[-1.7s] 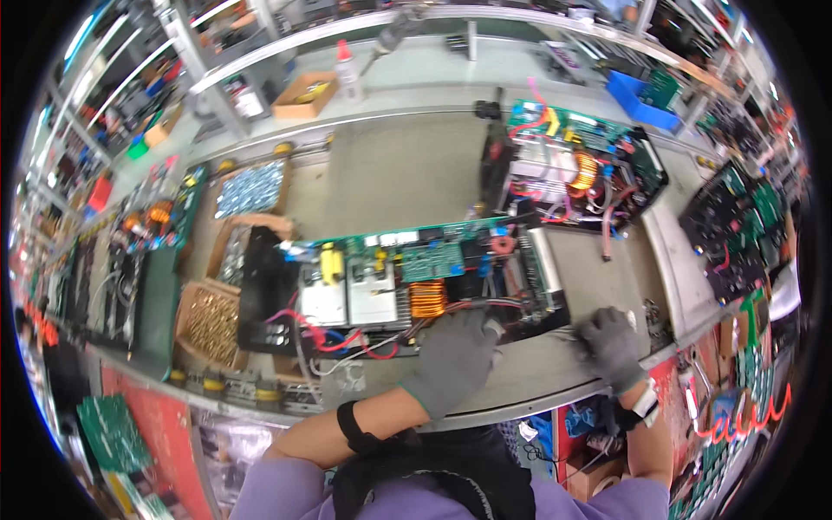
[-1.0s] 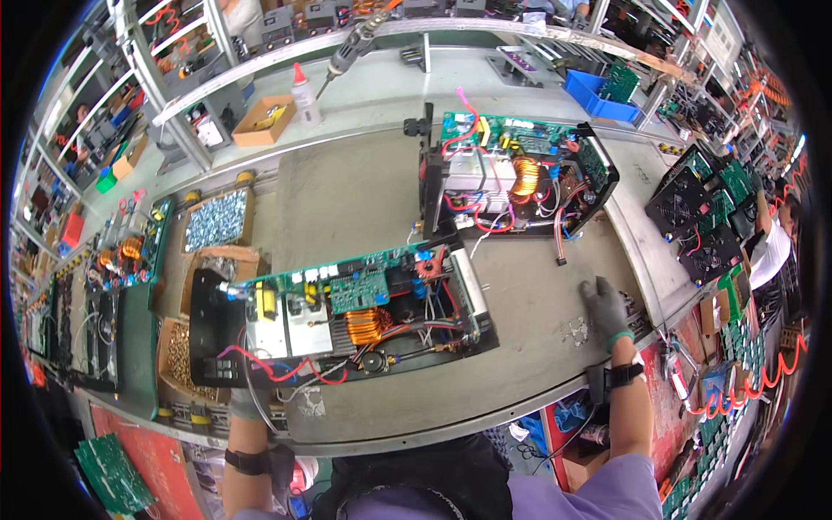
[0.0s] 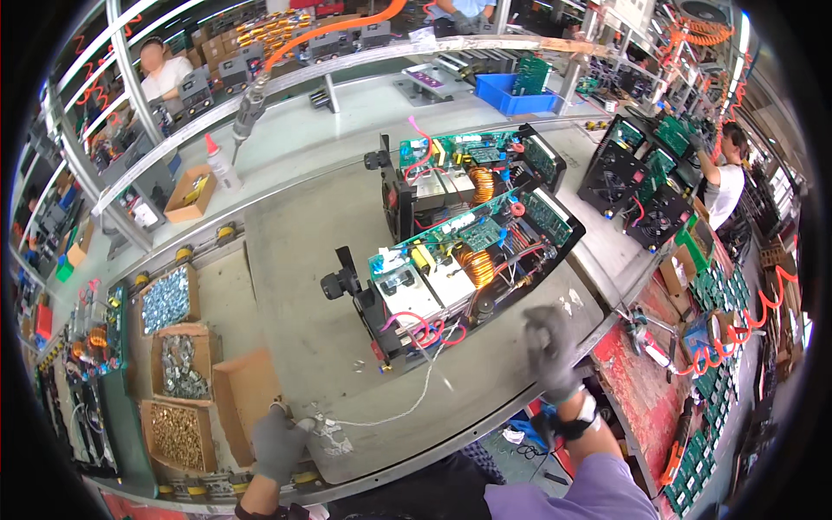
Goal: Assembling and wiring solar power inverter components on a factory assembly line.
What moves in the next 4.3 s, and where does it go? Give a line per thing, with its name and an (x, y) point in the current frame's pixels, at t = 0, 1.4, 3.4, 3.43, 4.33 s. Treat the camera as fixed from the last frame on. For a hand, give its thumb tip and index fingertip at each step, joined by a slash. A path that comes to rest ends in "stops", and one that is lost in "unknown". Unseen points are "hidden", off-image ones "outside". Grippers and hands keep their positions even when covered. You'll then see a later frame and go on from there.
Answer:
gray conveyor pallet: (358, 318) (544, 222) (517, 216) stops
green conveyor pallet: (110, 396) (112, 406) (342, 353) stops
black L-shaped chassis with fan: hidden (83, 418) (216, 466) (200, 466) (172, 385)
black L-shaped chassis with fan: hidden hidden (432, 368) (439, 365) (453, 377)
left hand: (312, 424)/(291, 422) (135, 452)/(135, 458) (248, 511)/(214, 461) outside/(198, 466) (341, 319)/(332, 258)
right hand: (527, 331)/(529, 315) (526, 341)/(530, 321) (465, 376)/(462, 355) (468, 371)/(471, 349) (468, 320)/(458, 279)

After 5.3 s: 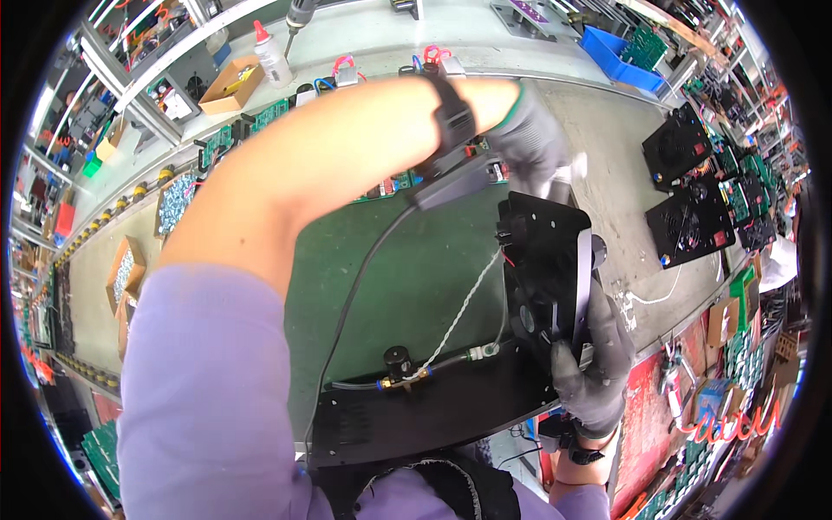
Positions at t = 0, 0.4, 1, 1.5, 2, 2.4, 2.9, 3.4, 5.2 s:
black L-shaped chassis with fan: hidden hidden (181, 328) (249, 369) (270, 383) (263, 383) (259, 378) (236, 384) (209, 301)
black L-shaped chassis with fan: (520, 357) (493, 359) (467, 280) (491, 285) stops
left hand: (534, 209)/(549, 217) (619, 203)/(626, 187) (143, 353)/(133, 315) (205, 368)/(197, 335) (201, 400)/(207, 364) (175, 321)/(183, 303) (183, 313)/(184, 308) (209, 261)/(207, 262) (338, 346)/(331, 316)
right hand: (559, 342)/(589, 272) (525, 296)/(569, 229) (449, 321)/(460, 271) (268, 429)/(232, 382) (301, 432)/(268, 416) (292, 428)/(262, 406) (290, 412)/(263, 379) (292, 429)/(257, 429) (480, 68)/(481, 61)

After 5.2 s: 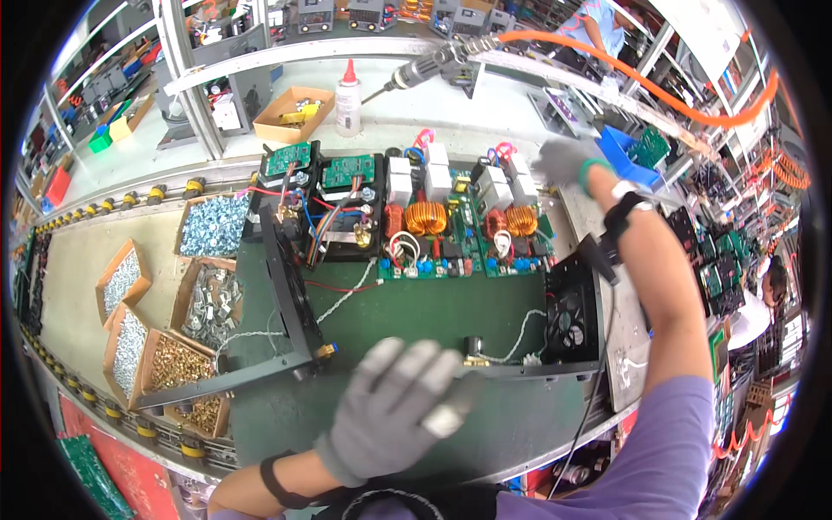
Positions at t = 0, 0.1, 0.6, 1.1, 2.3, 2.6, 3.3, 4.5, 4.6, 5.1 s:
black L-shaped chassis with fan: (553, 357) (553, 357) (556, 343) (496, 345) (526, 365) stops
green circuit board with coil and red wires: (514, 224) (514, 224) (527, 164) (600, 419) (483, 439) (494, 438) (492, 448) (495, 446) (495, 447) (492, 452)
left hand: (450, 406)/(457, 382) (490, 385)/(507, 355) (498, 360)/(509, 337) (468, 302)/(478, 275) (436, 428)/(445, 415) (438, 436)/(431, 425) (440, 423)/(429, 412) (426, 391)/(434, 383) (425, 392)/(435, 385) (420, 396)/(431, 392)
right hand: (535, 168)/(534, 160) (523, 194)/(530, 188) (548, 160)/(569, 121) (642, 393)/(712, 337) (477, 421)/(469, 405) (470, 408)/(462, 397) (457, 415)/(451, 412) (452, 391)/(443, 364) (451, 391)/(441, 367) (455, 406)/(462, 396)

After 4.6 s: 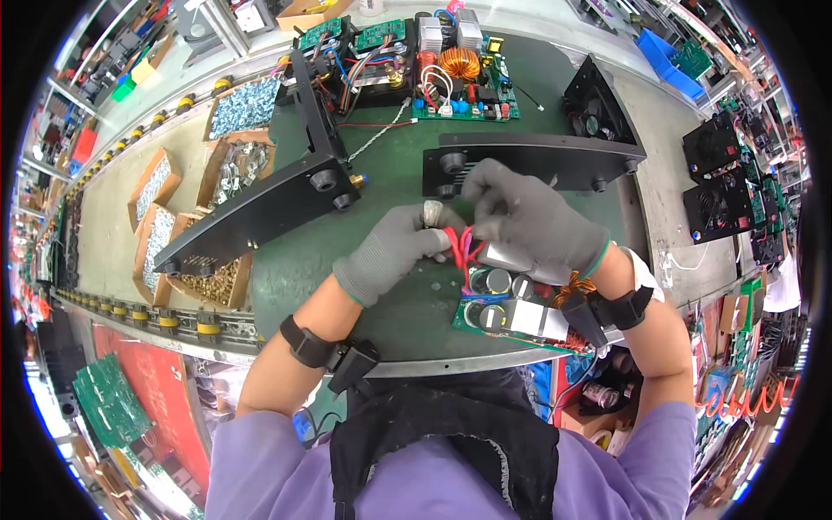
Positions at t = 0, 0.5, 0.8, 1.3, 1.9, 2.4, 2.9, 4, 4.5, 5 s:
green circuit board with coil and red wires: (530, 289) (526, 296) (523, 304) (528, 306) (517, 340) (534, 295) (545, 300) (592, 293) (599, 279) (584, 261)
left hand: (454, 236)/(466, 233) (447, 239)/(460, 239) (455, 243)/(457, 244) (469, 266)/(468, 245) (456, 81)/(484, 32) (462, 279)/(452, 268) (435, 262)/(417, 241) (512, 255)/(521, 246) (502, 260)/(488, 246) (449, 320)/(467, 270)
right hand: (482, 231)/(470, 198) (488, 254)/(495, 240) (480, 246)/(488, 239) (483, 253)/(490, 245) (473, 244)/(466, 210) (579, 196)/(564, 124) (632, 249)/(641, 183) (619, 310)/(632, 283) (710, 257)/(713, 243) (492, 42)/(501, 32)

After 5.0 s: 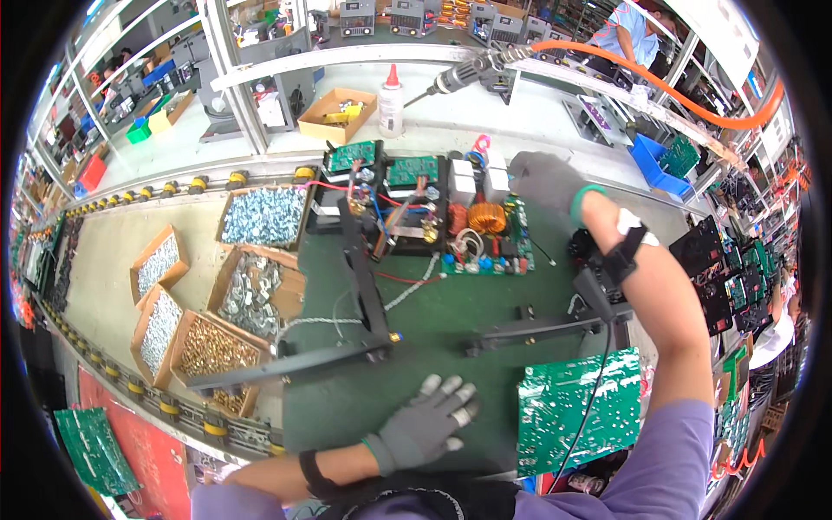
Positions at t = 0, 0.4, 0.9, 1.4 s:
green circuit board with coil and red wires: (487, 221) (487, 221) (549, 174) (422, 435)
left hand: (458, 445)/(476, 404) (471, 438)/(493, 403) (495, 393)/(489, 337) (240, 446)/(278, 393)
right hand: (514, 188)/(521, 173) (509, 192)/(525, 169) (605, 187)/(605, 112) (460, 492)/(380, 483)

